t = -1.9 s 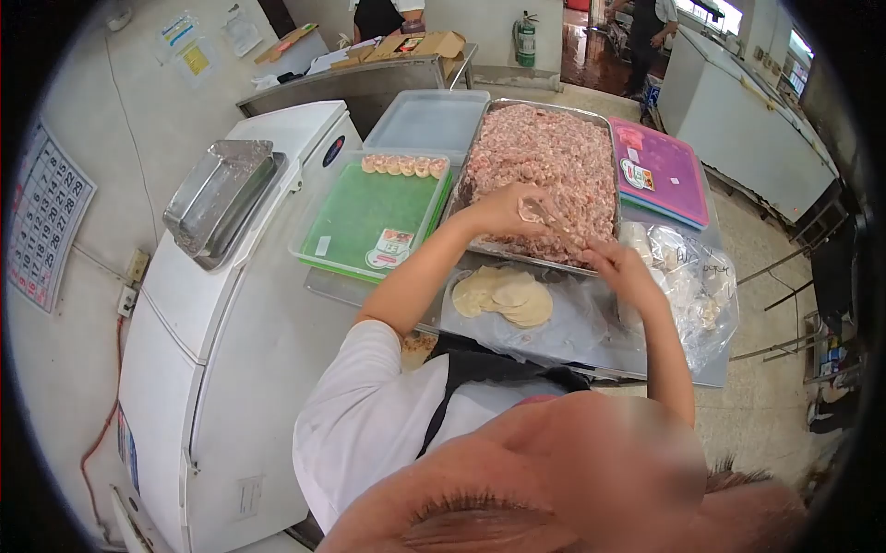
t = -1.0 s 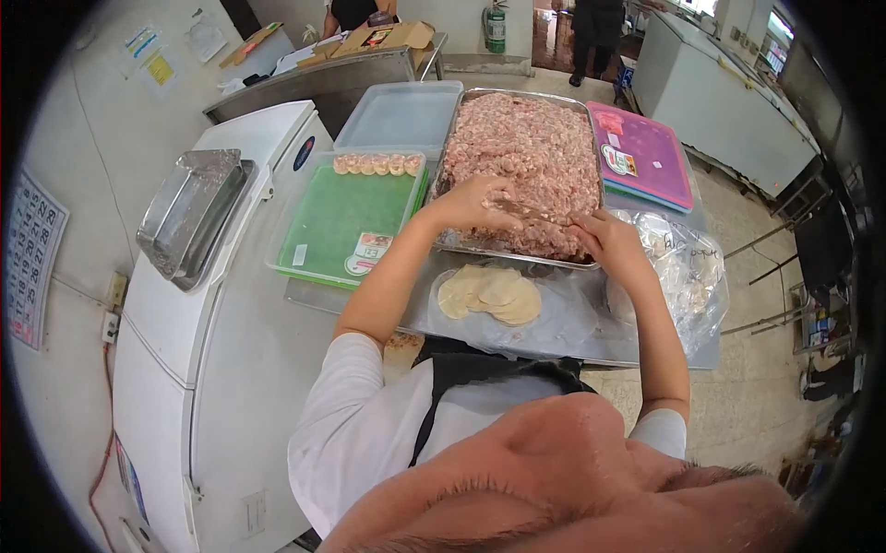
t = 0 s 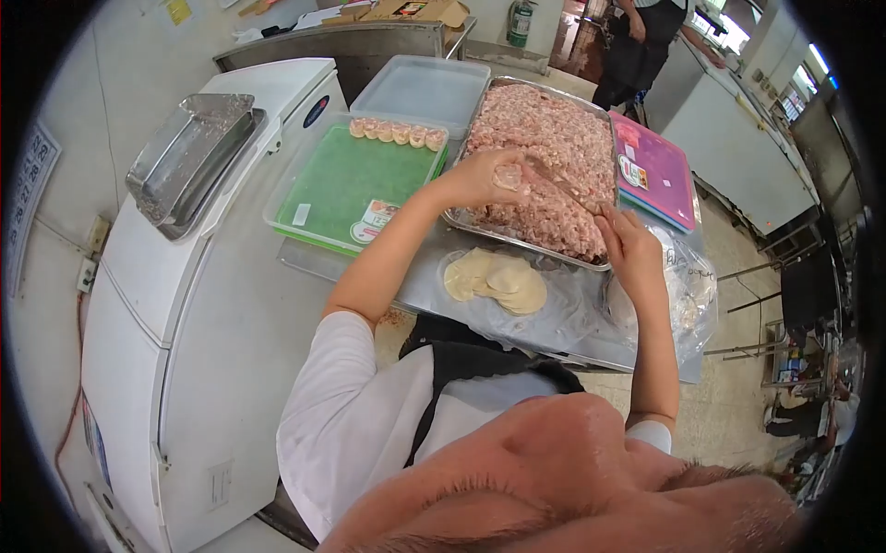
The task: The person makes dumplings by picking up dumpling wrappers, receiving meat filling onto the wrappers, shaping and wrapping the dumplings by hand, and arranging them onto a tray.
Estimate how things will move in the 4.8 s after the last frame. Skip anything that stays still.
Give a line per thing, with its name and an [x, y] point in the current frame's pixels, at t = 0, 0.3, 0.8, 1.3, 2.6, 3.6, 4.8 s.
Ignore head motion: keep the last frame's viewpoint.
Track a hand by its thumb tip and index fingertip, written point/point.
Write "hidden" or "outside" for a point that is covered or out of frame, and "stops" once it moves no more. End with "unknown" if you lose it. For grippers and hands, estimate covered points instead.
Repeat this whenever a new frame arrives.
flat metal filling spatula: [570, 192] [563, 194] [571, 186] [570, 189] [609, 240] [558, 237] [544, 222]
open-topped meat dumpling: [508, 176] [469, 154] [343, 124] stops
round wrapper formed into dumpling: hidden hidden hidden hidden [505, 252] [502, 140] [496, 139]
left hand: [528, 201]/[522, 175] [482, 180]/[478, 155] [345, 130]/[334, 105] [348, 132]/[338, 100] [498, 245]/[499, 241] [505, 128]/[509, 126] [493, 125]/[499, 122]
right hand: [596, 227]/[599, 210] [582, 216]/[577, 211] [594, 213]/[596, 209] [592, 215]/[594, 210] [619, 247]/[629, 250] [581, 245]/[587, 244] [563, 228]/[572, 249]

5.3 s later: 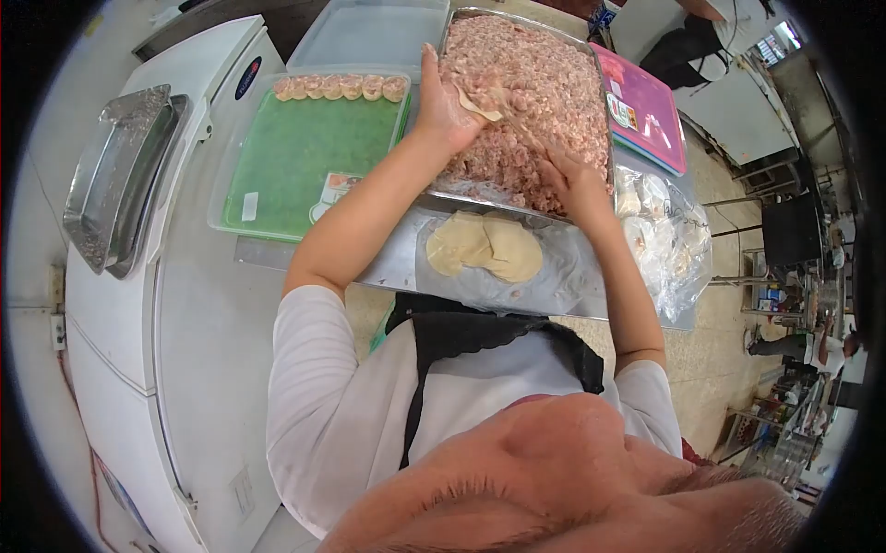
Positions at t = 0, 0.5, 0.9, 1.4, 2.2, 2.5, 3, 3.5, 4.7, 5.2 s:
flat metal filling spatula: [529, 135] [548, 128] [542, 140] [580, 92] [544, 138] [582, 156] [545, 141] [548, 160] stops
round wrapper formed into dumpling: [478, 105] [502, 109] [495, 103] [495, 88] [498, 112] [506, 111] [499, 116] [508, 128] [288, 46] [268, 88]
left hand: [428, 46]/[491, 56] [458, 50]/[509, 65] [452, 54]/[505, 72] [485, 57]/[501, 59] [514, 139]/[504, 113] [524, 142]/[526, 84] [512, 143]/[512, 116] [519, 160]/[523, 128] [305, 52]/[290, 28] [268, 92]/[257, 54]
right hand: [547, 164]/[549, 148] [572, 154]/[576, 142] [572, 171]/[568, 155] [608, 137]/[600, 133] [570, 165]/[575, 149] [610, 177]/[609, 167] [571, 165]/[574, 151] [576, 183]/[573, 175] [571, 183]/[573, 172] [566, 184]/[569, 174]

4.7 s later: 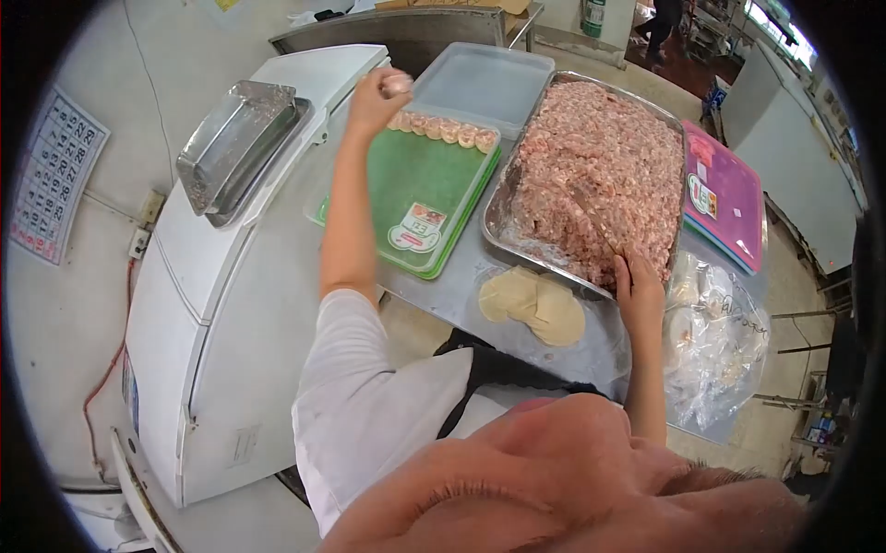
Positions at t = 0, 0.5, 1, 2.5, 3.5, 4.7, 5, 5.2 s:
flat metal filling spatula: [602, 231] [603, 232] [603, 233] [620, 280] [592, 272] [550, 255] [614, 184] [587, 194]
round wrapper formed into dumpling: [396, 84] [382, 114] [394, 118] [380, 117] stops
round wrapper formed into dumpling: hidden hidden hidden [530, 244] [567, 156] [550, 144] [572, 164] [555, 170]
left hand: [407, 94]/[397, 70] [380, 118]/[375, 83] [380, 117]/[387, 86] [524, 223]/[533, 215] [562, 138]/[573, 135] [547, 127]/[555, 121] [546, 128]/[575, 135] [518, 114]/[569, 122]
right hand: [621, 259]/[627, 248] [617, 259]/[624, 250] [617, 258]/[625, 252] [644, 286]/[650, 289] [609, 276]/[620, 275] [571, 262]/[584, 272] [626, 206]/[617, 223] [597, 217]/[603, 201]

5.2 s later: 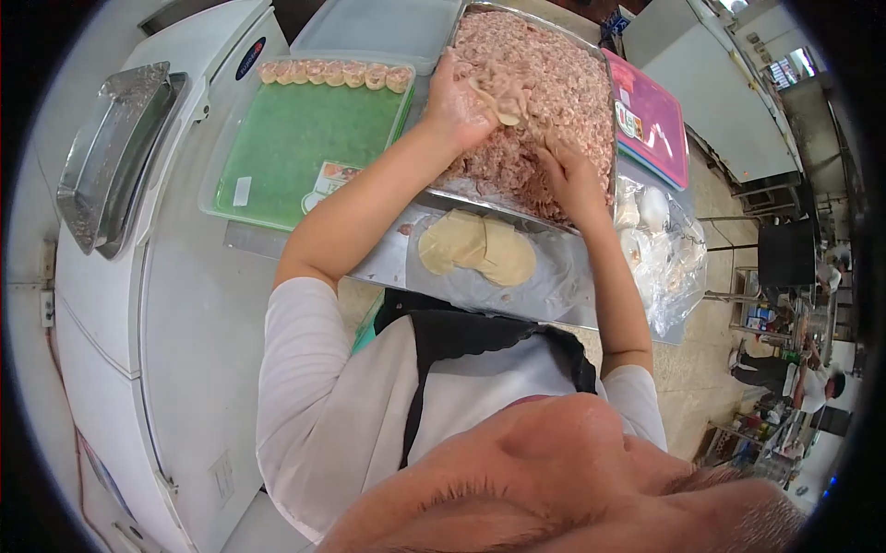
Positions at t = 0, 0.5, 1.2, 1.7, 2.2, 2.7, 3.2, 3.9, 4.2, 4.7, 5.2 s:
flat metal filling spatula: [529, 127] [543, 117] [550, 164] [564, 146] [568, 141] [595, 131] [562, 157] [547, 143] [551, 142] [596, 138] [595, 137]
round wrapper formed into dumpling: [494, 105] [489, 104] [505, 127] [509, 118] [516, 115] [515, 109] [521, 116] [509, 117] [510, 115] [416, 30] [390, 94]
left hand: [450, 46]/[508, 54] [454, 41]/[496, 59] [519, 160]/[535, 132] [530, 139]/[528, 103] [530, 146]/[522, 120] [529, 142]/[533, 76] [532, 144]/[540, 63] [526, 153]/[526, 122] [530, 147]/[524, 116] [424, 47]/[419, 18] [395, 100]/[393, 53]
right hand: [544, 151]/[546, 134] [585, 162]/[588, 138] [570, 193]/[566, 179] [590, 178]/[593, 162] [604, 176]/[602, 160] [631, 175]/[631, 159] [592, 181]/[591, 199] [587, 177]/[590, 164] [600, 179]/[601, 165] [603, 182]/[594, 171] [601, 184]/[590, 182]

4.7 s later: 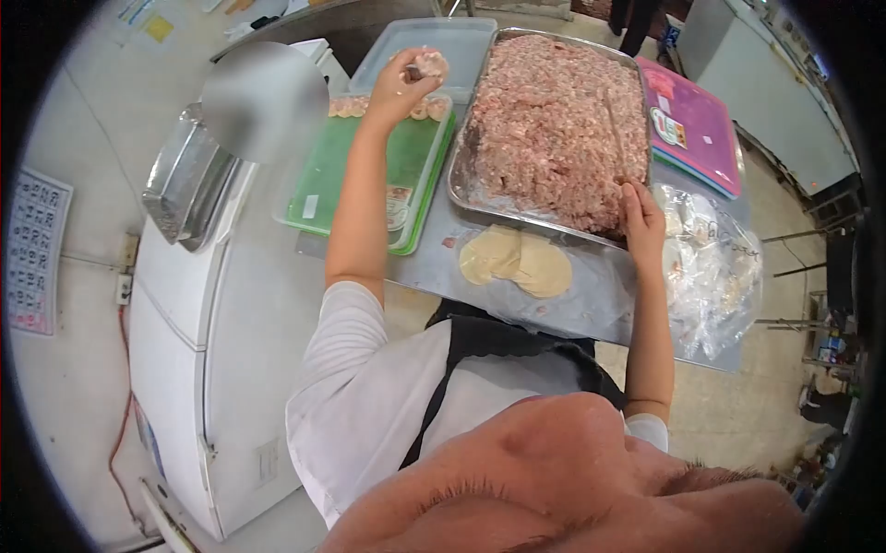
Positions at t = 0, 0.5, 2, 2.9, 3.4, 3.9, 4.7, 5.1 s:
flat metal filling spatula: [616, 144] [614, 142] [603, 173] [597, 237] [599, 233] [590, 225] [548, 134] [572, 141]
round wrapper formed into dumpling: [431, 65] [429, 123] stops
round wrapper formed into dumpling: hidden hidden hidden [538, 239] [568, 148] [530, 124] [512, 113] [513, 116]
left hand: [439, 79]/[433, 54] [435, 127]/[428, 86] [542, 211]/[540, 201] [532, 232]/[535, 228] [562, 136]/[565, 128] [531, 118]/[537, 107] [464, 69]/[517, 73] [466, 65]/[515, 81]
right hand: [628, 187]/[620, 178] [624, 189]/[615, 189] [640, 197]/[639, 193] [637, 246]/[642, 246] [608, 238]/[631, 246] [610, 228]/[628, 242] [573, 165]/[579, 155] [609, 175]/[606, 155]

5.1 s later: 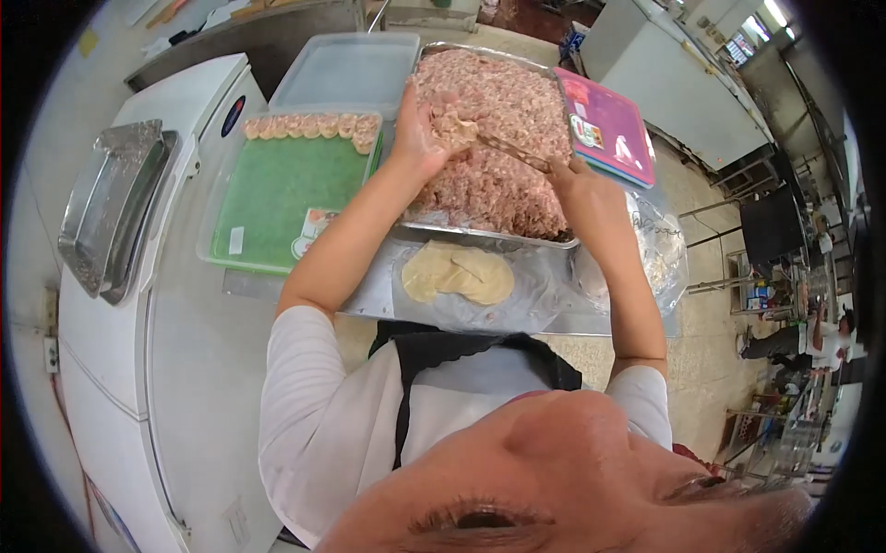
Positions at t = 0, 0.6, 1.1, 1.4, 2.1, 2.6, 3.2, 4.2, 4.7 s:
flat metal filling spatula: [516, 153] [538, 205] [521, 201] [522, 204] [525, 204] [512, 172] [512, 177] [516, 171] [543, 186]
round wrapper formed into dumpling: [455, 131] [492, 161] [490, 176] [492, 179] [492, 186] [473, 146] [471, 151] [474, 153] [481, 155]
left hand: [412, 81]/[457, 97] [502, 188]/[516, 133] [496, 201]/[503, 176] [497, 202]/[506, 180] [498, 215]/[513, 189] [487, 161]/[486, 140] [483, 175]/[485, 148] [493, 181]/[490, 161] [497, 176]/[493, 143]
right hand: [552, 183]/[548, 164] [560, 217]/[559, 220] [553, 239]/[550, 237] [553, 241]/[548, 229] [555, 240]/[552, 233] [532, 199]/[535, 181] [536, 210]/[538, 196] [546, 210]/[552, 196] [573, 212]/[573, 199]

